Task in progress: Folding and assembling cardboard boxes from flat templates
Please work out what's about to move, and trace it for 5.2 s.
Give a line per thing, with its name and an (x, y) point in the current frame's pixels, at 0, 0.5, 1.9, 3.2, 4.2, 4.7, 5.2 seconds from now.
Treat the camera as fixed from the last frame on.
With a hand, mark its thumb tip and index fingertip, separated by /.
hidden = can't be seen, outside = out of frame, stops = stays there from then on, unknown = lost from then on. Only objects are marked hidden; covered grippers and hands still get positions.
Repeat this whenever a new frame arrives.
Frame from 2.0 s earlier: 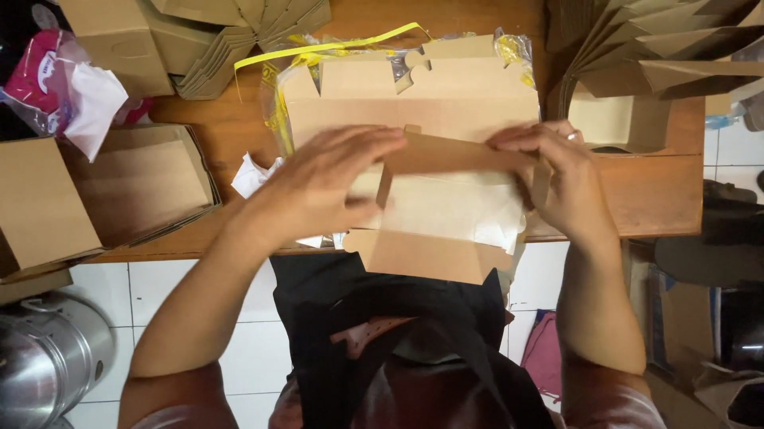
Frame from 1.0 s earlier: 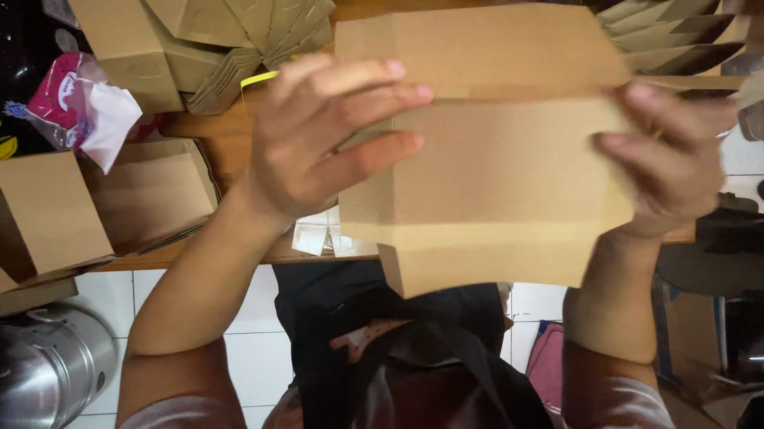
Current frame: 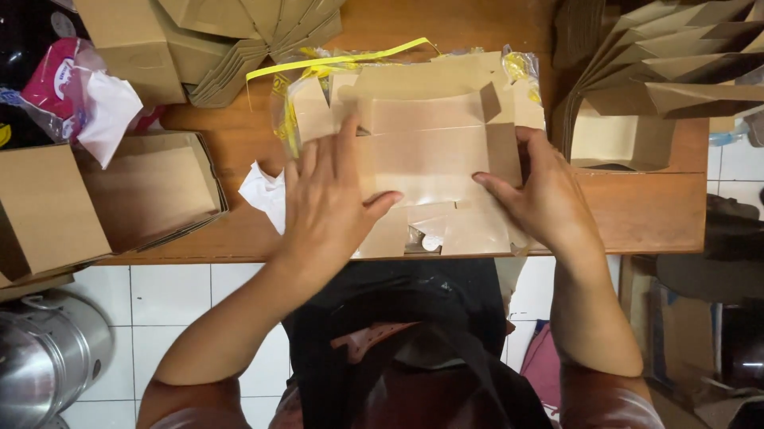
brown cardboard box template: (427, 167) (423, 159) (424, 176) (428, 179) (423, 171) (435, 165) (482, 136)
left hand: (401, 200)/(354, 117) (425, 229)/(439, 185) (365, 147)/(378, 128) (394, 192)/(379, 156) (350, 180)/(358, 131) (360, 167)/(363, 114) (392, 196)/(334, 113)
right hand: (478, 179)/(509, 141) (448, 186)/(508, 115) (477, 132)/(483, 114) (478, 181)/(500, 143) (492, 169)/(507, 156) (506, 154)/(525, 113) (612, 151)/(667, 132)

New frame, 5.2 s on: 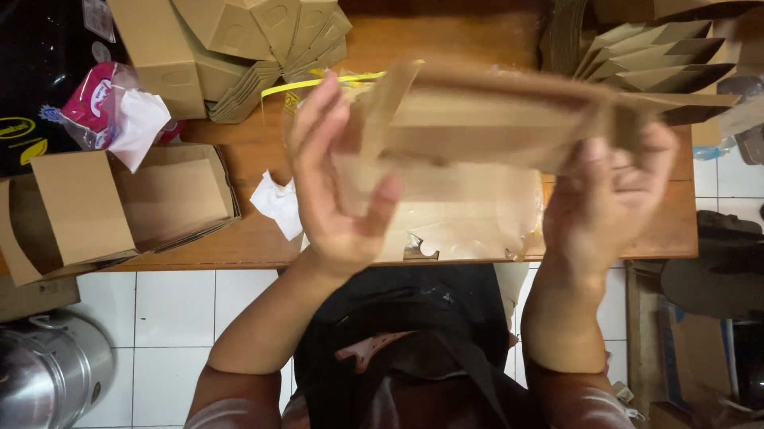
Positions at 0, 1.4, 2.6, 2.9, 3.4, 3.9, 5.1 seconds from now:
brown cardboard box template: (472, 131) (489, 81) (446, 115) (447, 110) (444, 127) (421, 165) (429, 133)
left hand: (392, 180)/(342, 107) (378, 127)/(378, 116) (488, 153)/(495, 141) (488, 153)/(489, 139) (501, 177)/(496, 165) (497, 176)/(484, 162) (469, 179)/(460, 170)
right hand: (591, 147)/(638, 128) (600, 82)/(631, 58) (509, 146)/(513, 146) (506, 151)/(509, 147) (512, 178)/(528, 172) (515, 187)/(526, 177) (467, 169)/(487, 162)

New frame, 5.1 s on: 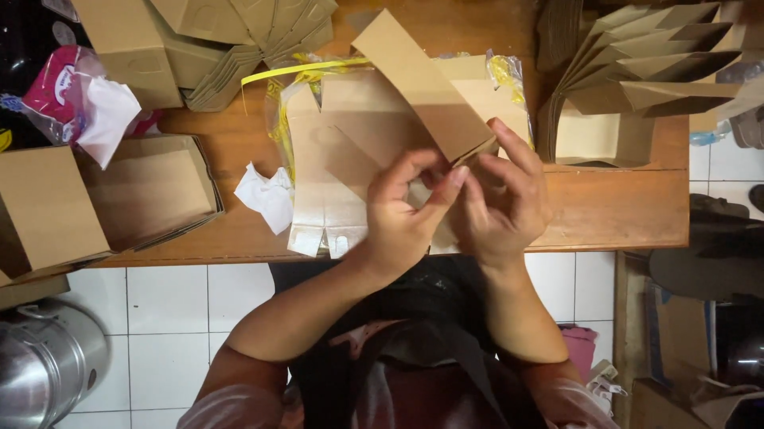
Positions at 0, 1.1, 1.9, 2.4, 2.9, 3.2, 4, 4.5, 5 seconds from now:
brown cardboard box template: (420, 125) (470, 121) (426, 105) (442, 139) (433, 137) (440, 133) (442, 155) stops
left hand: (462, 174)/(452, 164) (420, 161)/(424, 142) (337, 136)/(328, 90) (403, 170)/(389, 156) (395, 195)/(391, 162) (398, 192)/(394, 180) (407, 175)/(407, 163) (421, 183)/(416, 173) (417, 179)/(413, 168)
right hand: (459, 164)/(480, 156) (551, 150)/(593, 125) (551, 155)/(559, 144) (459, 145)/(456, 140) (421, 172)/(435, 174) (427, 171)/(445, 172) (427, 174)/(449, 185) (437, 186)/(451, 182) (438, 181)/(446, 173)

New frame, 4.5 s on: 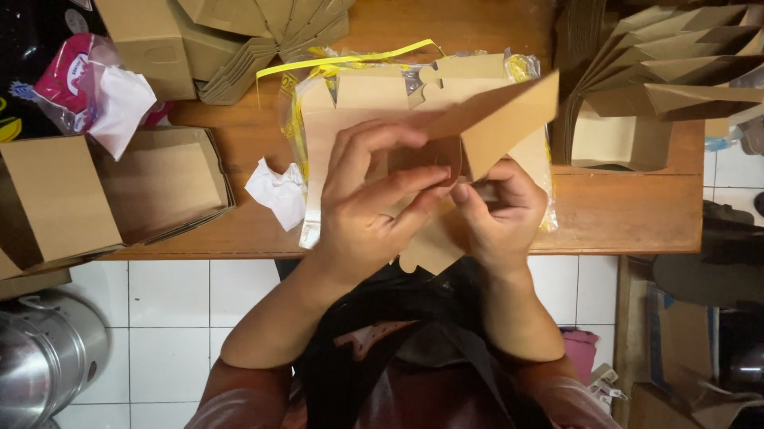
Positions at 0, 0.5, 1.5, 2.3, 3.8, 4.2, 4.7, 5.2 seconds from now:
brown cardboard box template: (463, 155) (466, 149) (458, 155) (471, 167) (450, 139) (470, 129) (477, 92) (482, 119)
left hand: (447, 181)/(444, 170) (443, 177)/(440, 165) (435, 181)/(429, 173) (441, 195)/(440, 161) (407, 146)/(361, 62) (438, 162)/(412, 86) (481, 194)/(485, 162) (464, 197)/(469, 164)
right hand: (457, 185)/(471, 181) (460, 179)/(468, 172) (455, 176)/(461, 176) (455, 182)/(459, 172) (481, 171)/(524, 157) (483, 149)/(533, 112) (505, 141)/(539, 115) (492, 181)/(544, 163)

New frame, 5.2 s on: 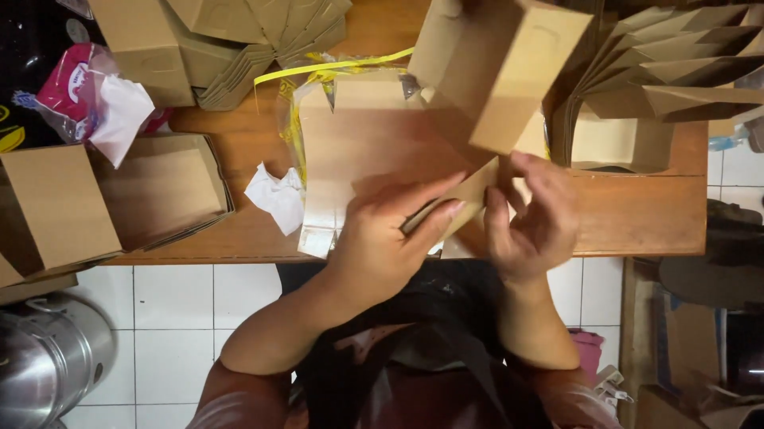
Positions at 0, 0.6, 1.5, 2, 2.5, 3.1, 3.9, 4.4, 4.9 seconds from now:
brown cardboard box template: (477, 125) (426, 134) (439, 143) (439, 138) (397, 143) (361, 102) (365, 123) (381, 115) (376, 124)
left hand: (459, 204)/(464, 171) (433, 184)/(434, 180) (443, 190)/(441, 181) (436, 196)/(438, 185) (436, 192)/(437, 193) (410, 165)/(408, 136) (439, 194)/(441, 181) (432, 178)/(436, 183) (440, 182)/(445, 167)
right hand: (490, 186)/(541, 168) (453, 234)/(435, 208) (456, 225)/(442, 208) (473, 210)/(456, 200) (447, 207)/(456, 191) (422, 219)/(424, 169) (449, 204)/(466, 192) (471, 181)/(486, 183) (465, 170)/(484, 171)

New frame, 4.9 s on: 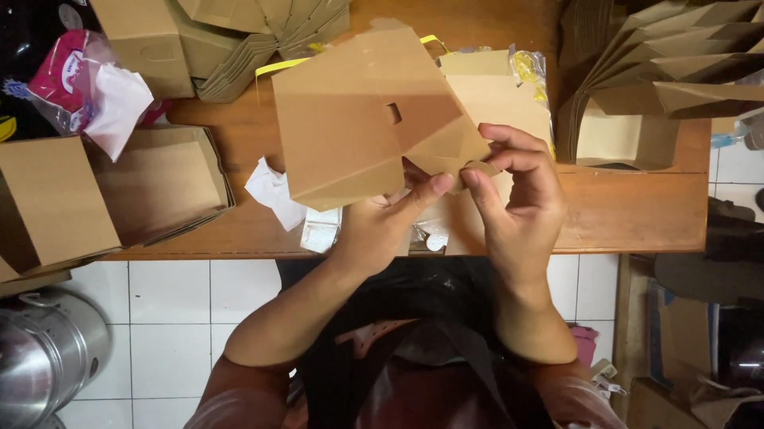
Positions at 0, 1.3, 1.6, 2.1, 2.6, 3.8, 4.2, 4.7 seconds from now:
brown cardboard box template: (380, 119) (367, 136) (499, 170) (478, 221) (462, 232) (419, 124) (407, 122) (422, 112)
left hand: (445, 179)/(450, 163) (448, 196)/(441, 172) (422, 189)/(440, 173) (442, 184)/(448, 166) (503, 218)/(507, 192) (464, 176)/(453, 178) (455, 187)/(455, 162) (469, 170)/(462, 173)
right hand: (470, 167)/(490, 168) (472, 183)/(464, 184) (595, 167)/(565, 134) (511, 200)/(506, 153) (510, 217)/(503, 173) (474, 175)/(489, 171) (473, 166)/(496, 163) (485, 175)/(505, 154)

